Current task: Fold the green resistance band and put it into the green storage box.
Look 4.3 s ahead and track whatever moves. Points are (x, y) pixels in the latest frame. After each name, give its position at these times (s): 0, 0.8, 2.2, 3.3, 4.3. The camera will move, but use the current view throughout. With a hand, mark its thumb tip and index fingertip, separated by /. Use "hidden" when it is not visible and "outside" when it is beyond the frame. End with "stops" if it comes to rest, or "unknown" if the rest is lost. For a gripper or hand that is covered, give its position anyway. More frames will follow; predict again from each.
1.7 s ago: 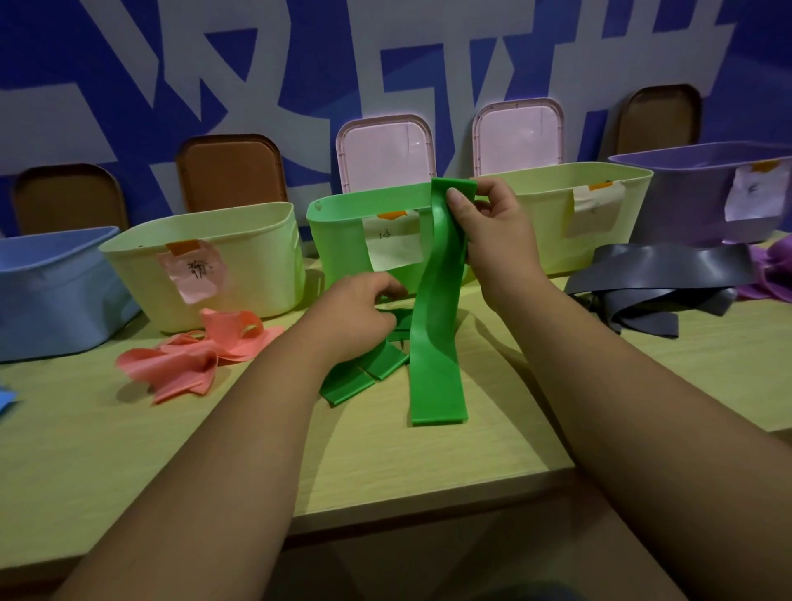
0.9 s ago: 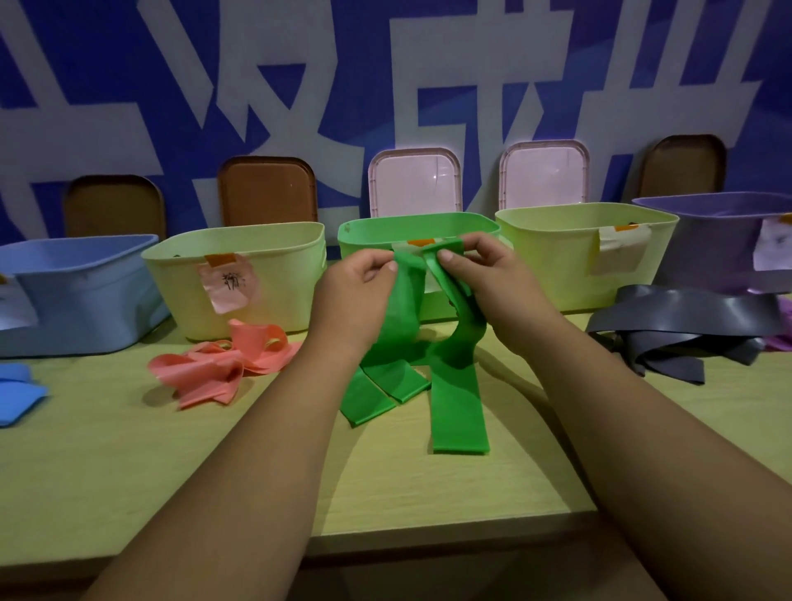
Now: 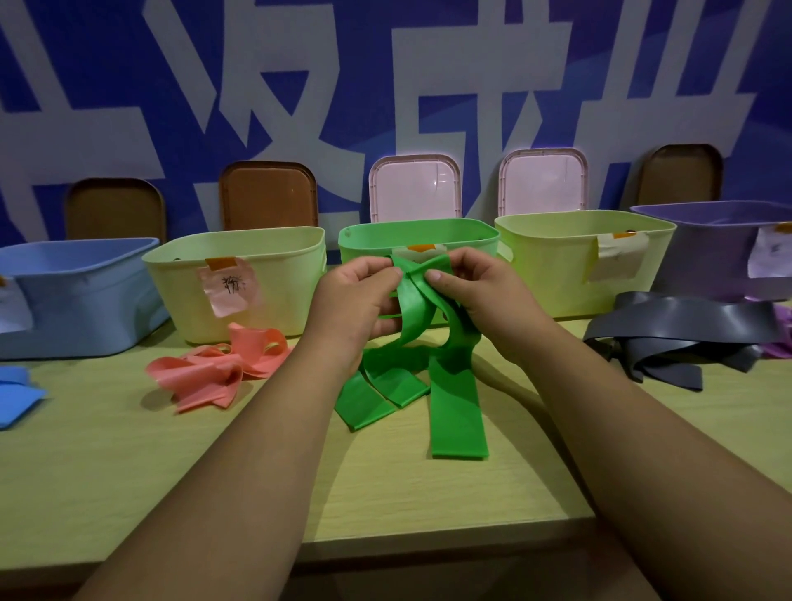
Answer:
left hand: (398, 275)/(403, 267) (398, 274)/(402, 271) (400, 253)/(410, 256) stops
right hand: (432, 277)/(429, 274) (431, 279)/(429, 279) (426, 285)/(423, 285) stops

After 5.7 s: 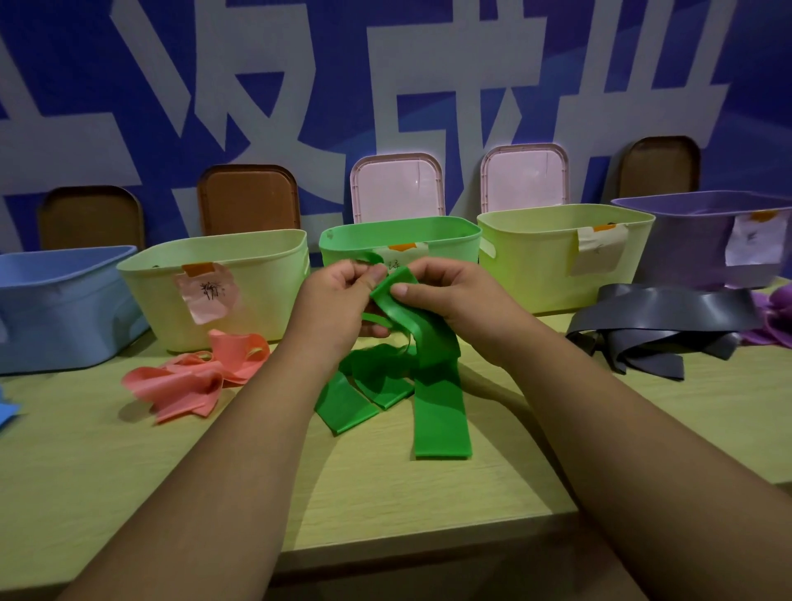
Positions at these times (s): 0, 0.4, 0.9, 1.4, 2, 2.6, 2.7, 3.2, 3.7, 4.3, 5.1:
green resistance band: (438, 356) (438, 356) (441, 353) (447, 349) (443, 348) (436, 331) (444, 327) (344, 349) (396, 386) (331, 441) (313, 411)
green resistance band: (391, 325) (392, 329) (400, 334) (391, 299) (387, 305) (341, 293) (314, 279) (101, 303) (171, 368) (137, 464) (225, 411)
left hand: (378, 271)/(387, 278) (387, 277)/(394, 285) (385, 284)/(383, 293) (339, 272)/(338, 279) (372, 260)/(386, 282) (357, 163)/(356, 160) (344, 125)/(341, 118) outside (156, 263)/(160, 349) (159, 329)/(136, 376) (165, 176)/(218, 239)
right hand: (402, 293)/(397, 290) (404, 293)/(405, 295) (417, 281)/(419, 282) (446, 255)/(445, 258) (432, 258)/(434, 260) (439, 209)/(400, 202) (425, 185)/(381, 179) (275, 54)/(257, 77) (300, 224)/(290, 228) (254, 306)/(271, 312) (248, 190)/(226, 194)

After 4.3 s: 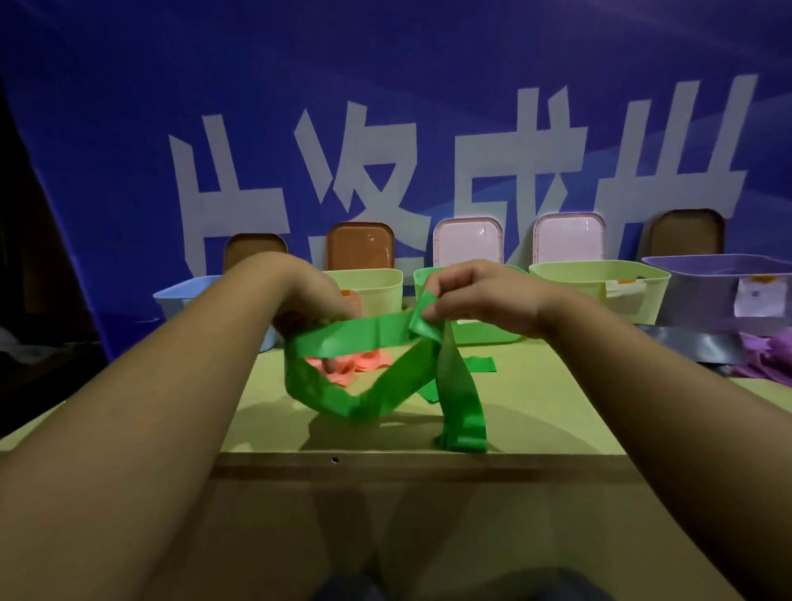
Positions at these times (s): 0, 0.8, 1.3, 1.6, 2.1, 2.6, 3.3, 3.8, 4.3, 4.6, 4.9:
green resistance band: (455, 378) (450, 361) (438, 374) (446, 360) (416, 319) (413, 311) (408, 317) (401, 319) (415, 299) (439, 301) (463, 332)
green resistance band: (359, 384) (406, 361) (397, 351) (389, 330) (390, 309) (405, 311) (400, 316) (398, 319) (413, 299) (438, 301) (468, 332)
left hand: (364, 323)/(343, 348) (390, 256)/(401, 282) (379, 245)/(382, 243) (381, 212)/(386, 214) (392, 182)/(396, 181) (406, 196)/(410, 200) (404, 195)/(409, 201) (392, 213)/(410, 192) (413, 265)/(415, 262) (431, 298)/(443, 303) (460, 317)/(475, 321)
right hand: (427, 314)/(427, 318) (432, 266)/(419, 266) (424, 286)/(419, 290) (425, 266)/(417, 271) (411, 213)/(406, 210) (411, 215)/(414, 215) (411, 216)/(411, 222) (410, 211)/(412, 215) (427, 195)/(431, 200) (457, 195)/(459, 196) (477, 218)/(478, 220)

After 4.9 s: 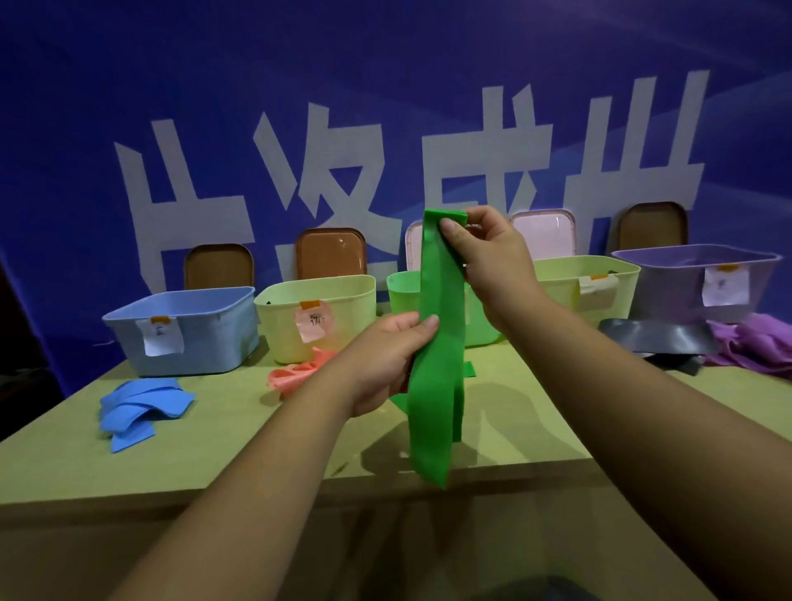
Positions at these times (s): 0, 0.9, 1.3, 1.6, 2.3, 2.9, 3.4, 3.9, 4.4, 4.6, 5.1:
green resistance band: (438, 341) (457, 368) (460, 366) (461, 365) (459, 380) (457, 384) stops
green resistance band: (401, 399) (401, 399) (401, 399) (401, 399) (433, 373) (423, 367) (414, 352) stops
left hand: (434, 325)/(450, 329) (442, 407)/(437, 405) (441, 407)/(438, 402) (446, 405)/(443, 400) (422, 393)/(434, 385) (421, 385)/(422, 381) (404, 342)/(407, 333) (408, 330)/(411, 322) stops
right hand: (446, 220)/(447, 222) (467, 284)/(468, 287) (467, 281)/(469, 283) (468, 282)/(469, 284) (464, 297)/(464, 298) (455, 306)/(452, 305) (441, 317)/(438, 318) (433, 327)/(431, 331) (433, 329)/(433, 333) stops

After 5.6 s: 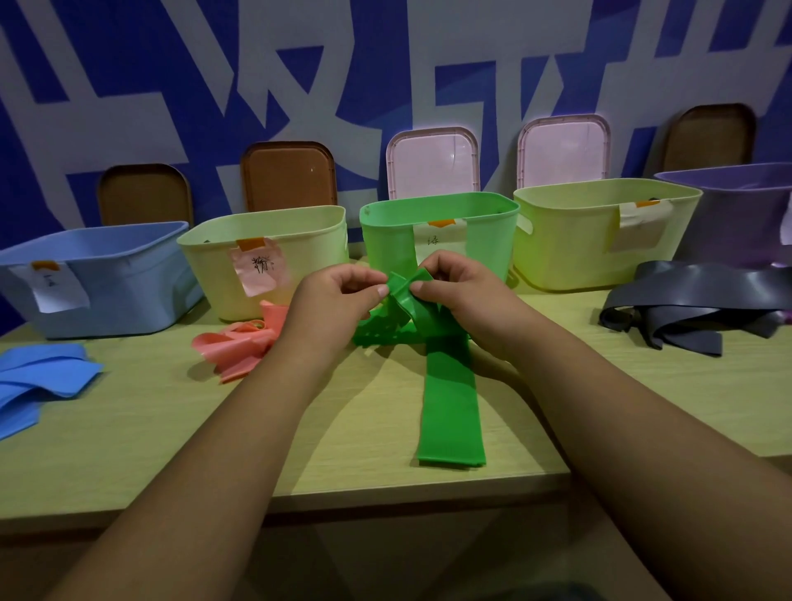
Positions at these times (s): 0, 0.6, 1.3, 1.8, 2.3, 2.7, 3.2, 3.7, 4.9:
green resistance band: (382, 321) (388, 322) (374, 319) (379, 321) (381, 314) (391, 314) (398, 315) (385, 316) (375, 301)
left hand: (382, 288)/(385, 279) (386, 285)/(389, 279) (372, 275)/(379, 271) (374, 278)/(383, 277) (384, 280)/(394, 262) (388, 289)/(389, 261) (373, 297)/(392, 275) (382, 281)/(390, 276) (380, 254)/(381, 251)
right hand: (415, 287)/(415, 289) (415, 287)/(414, 288) (407, 290)/(404, 286) (405, 290)/(405, 288) (418, 276)/(421, 277) (420, 273)/(423, 272) (417, 290)/(422, 292) (417, 281)/(420, 284) (424, 290)/(417, 284)

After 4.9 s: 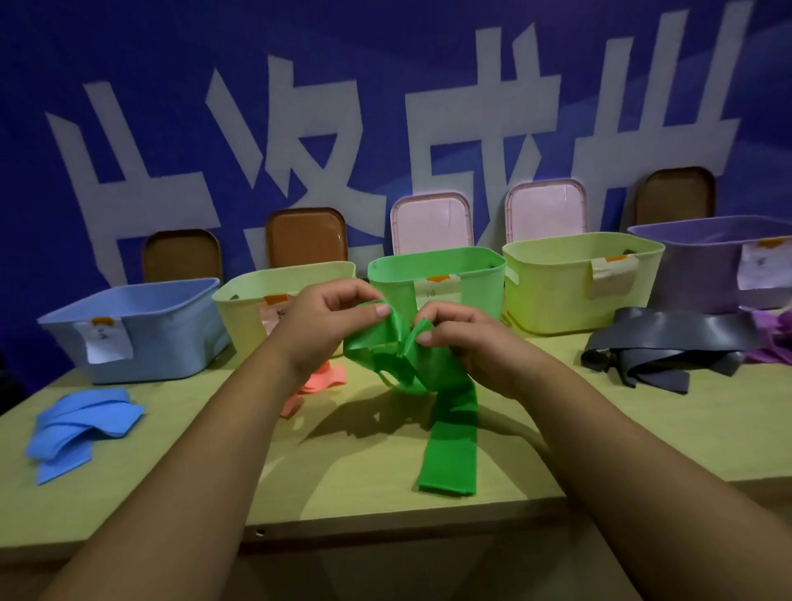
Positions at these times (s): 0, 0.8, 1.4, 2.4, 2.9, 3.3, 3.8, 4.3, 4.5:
green resistance band: (454, 399) (513, 400) (491, 438) (373, 412) (368, 411) (366, 400) (328, 357) (343, 360) (330, 350)
green resistance band: (381, 351) (314, 313) (262, 444) (314, 381) (305, 375) (296, 344) (299, 343) (316, 351) (321, 350)
left hand: (385, 311)/(386, 309) (335, 290)/(287, 306) (344, 296)/(320, 328) (300, 205)/(308, 204) (295, 185)/(309, 163) (268, 149)/(292, 139) (283, 141)/(304, 131) (291, 140)/(312, 135) (288, 137)/(313, 135)
right hand: (421, 341)/(415, 335) (419, 267)/(409, 275) (397, 274)/(387, 289) (329, 230)/(320, 236) (333, 235)/(328, 241) (334, 225)/(335, 233) (323, 183)/(324, 175) (327, 186)/(328, 185) (326, 188)/(340, 193)

